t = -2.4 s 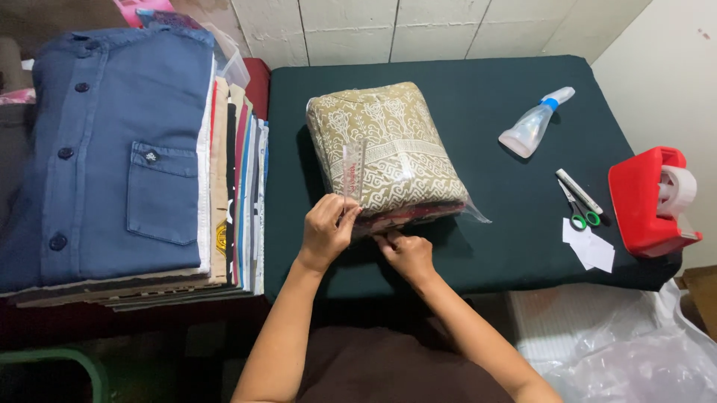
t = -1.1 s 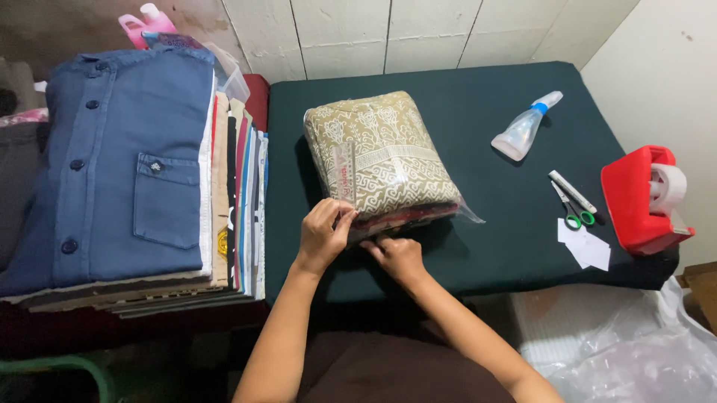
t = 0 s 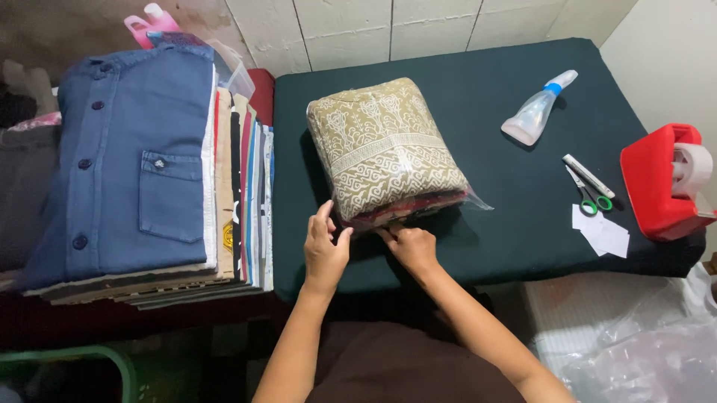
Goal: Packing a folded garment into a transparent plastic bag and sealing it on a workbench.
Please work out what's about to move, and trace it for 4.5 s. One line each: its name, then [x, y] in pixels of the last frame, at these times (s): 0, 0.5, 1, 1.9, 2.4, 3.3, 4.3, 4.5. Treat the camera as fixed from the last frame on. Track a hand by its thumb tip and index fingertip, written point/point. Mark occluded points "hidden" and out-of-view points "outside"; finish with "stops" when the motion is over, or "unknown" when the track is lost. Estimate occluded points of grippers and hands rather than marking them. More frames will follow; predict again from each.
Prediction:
clear plastic ruler: [334, 215] [335, 215] [331, 182] [466, 204] [509, 197] [529, 195] [458, 199] [443, 194]
left hand: [350, 230]/[329, 201] [361, 232]/[331, 193] [357, 222]/[318, 187] [344, 242]/[349, 222] [354, 229]/[356, 227] [351, 222]/[337, 187] [434, 225]/[426, 184] [449, 207]/[451, 200]
right hand: [380, 232]/[392, 234] [382, 230]/[395, 234] [387, 237]/[400, 246] [463, 234]/[458, 230] [500, 212]/[499, 211] [517, 217]/[515, 216] [453, 226]/[452, 222] [460, 221]/[461, 211]

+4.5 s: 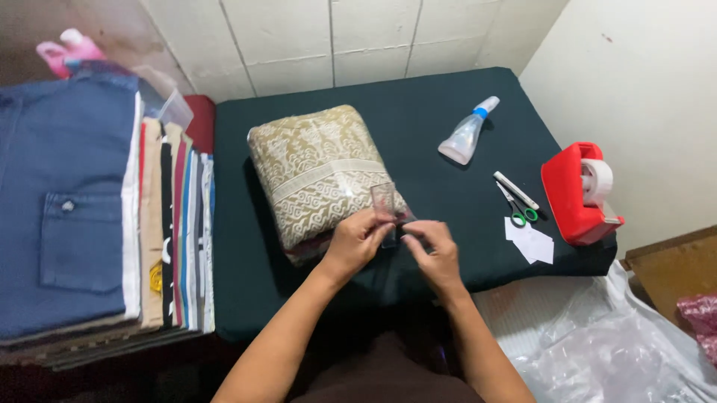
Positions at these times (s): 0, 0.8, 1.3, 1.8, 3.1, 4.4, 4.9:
clear plastic ruler: [384, 215] [394, 185] [398, 184] [393, 179] [386, 182] [379, 182] [378, 182]
left hand: [391, 228]/[392, 220] [398, 197]/[396, 191] [401, 195]/[399, 190] [394, 201]/[383, 196] [385, 218]/[382, 185] [376, 221]/[377, 186] [377, 219]/[378, 185]
right hand: [404, 239]/[405, 229] [405, 228]/[413, 235] [390, 231]/[394, 233] [389, 235]/[393, 230] [398, 235]/[400, 231] [594, 202]/[589, 206] [604, 220]/[602, 219]

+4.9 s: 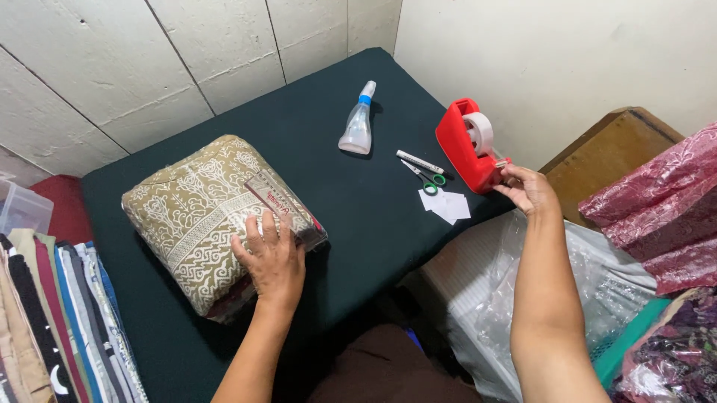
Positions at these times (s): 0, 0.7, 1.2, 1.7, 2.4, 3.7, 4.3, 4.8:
clear plastic ruler: [286, 209] [289, 208] [294, 209] [294, 208] [295, 209] [302, 211] stops
strip of clear tape: [501, 162] [511, 174] [382, 240] [322, 250] [320, 249] hidden hidden hidden
left hand: [299, 246]/[285, 214] [305, 246]/[287, 214] [309, 244]/[295, 213] [312, 242]/[295, 212] [312, 243]/[297, 213] [313, 219]/[311, 212] stops
right hand: [509, 166]/[507, 164] [509, 175]/[508, 179] [382, 241]/[378, 228] [328, 244]/[331, 244] [319, 243]/[322, 245] [317, 249]/[325, 252] stops

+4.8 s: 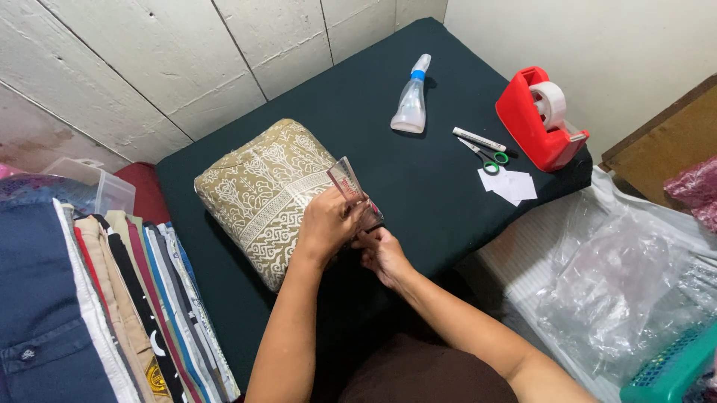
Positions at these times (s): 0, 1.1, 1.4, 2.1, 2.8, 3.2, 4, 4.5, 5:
clear plastic ruler: [355, 195] [355, 196] [356, 196] [353, 195] [345, 193] [344, 197] [341, 197] [342, 196] [347, 204]
strip of clear tape: hidden hidden hidden hidden hidden hidden [556, 137] [559, 142] [566, 156]
left hand: [365, 205]/[363, 197] [365, 206]/[364, 199] [364, 205]/[363, 199] [362, 206]/[362, 200] [359, 205]/[358, 198] [356, 207]/[355, 200] [353, 210]/[352, 203] [354, 210]/[352, 201] [352, 213]/[349, 207]
right hand: [361, 232]/[369, 238] [364, 229]/[366, 238] [360, 239]/[367, 242] [357, 239]/[362, 245] [410, 208]/[414, 215] [571, 118]/[565, 129] [568, 137]/[561, 135] [572, 146]/[568, 145] [566, 156]/[567, 159]

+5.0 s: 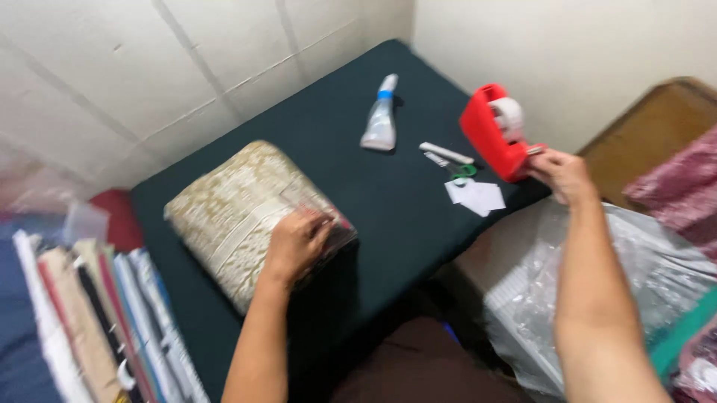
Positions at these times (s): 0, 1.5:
strip of clear tape: [536, 160] [341, 254]
right hand: [535, 160]/[537, 163] [347, 256]/[352, 254]

